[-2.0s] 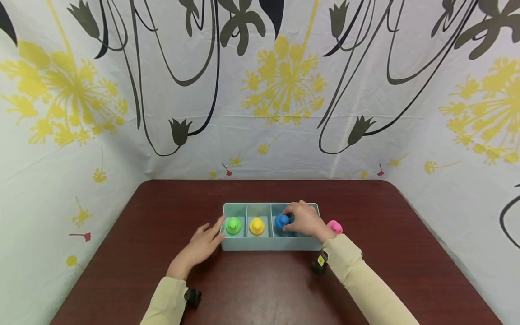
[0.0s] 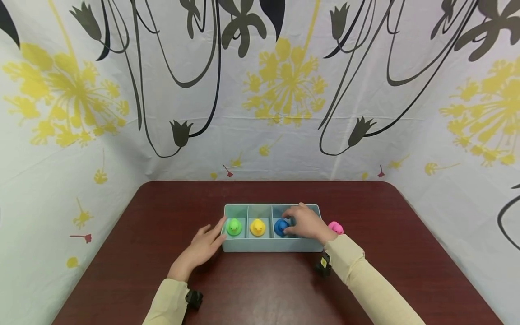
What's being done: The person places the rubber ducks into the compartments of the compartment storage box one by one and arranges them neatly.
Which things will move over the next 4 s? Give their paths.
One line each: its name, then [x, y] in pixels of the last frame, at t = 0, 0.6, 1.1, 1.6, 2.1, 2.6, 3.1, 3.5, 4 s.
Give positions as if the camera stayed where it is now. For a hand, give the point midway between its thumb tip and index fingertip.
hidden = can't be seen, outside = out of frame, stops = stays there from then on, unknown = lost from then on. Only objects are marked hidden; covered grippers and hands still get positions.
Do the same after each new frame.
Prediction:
right hand: [287, 226] [292, 221] [301, 217] [314, 215] [331, 217] [341, 223] [341, 229] stops

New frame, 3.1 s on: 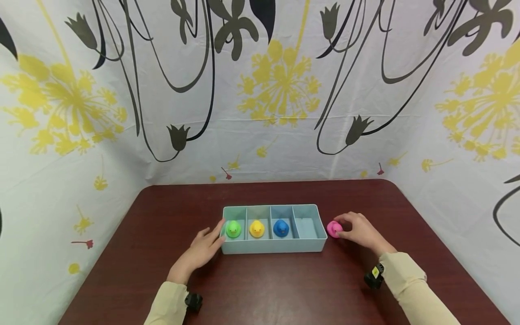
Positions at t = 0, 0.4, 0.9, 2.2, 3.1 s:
pink rubber duck: [335, 228] [335, 229] [336, 226] [327, 210] [308, 218]
right hand: [340, 228] [339, 231] [341, 228] [333, 213] [313, 223]

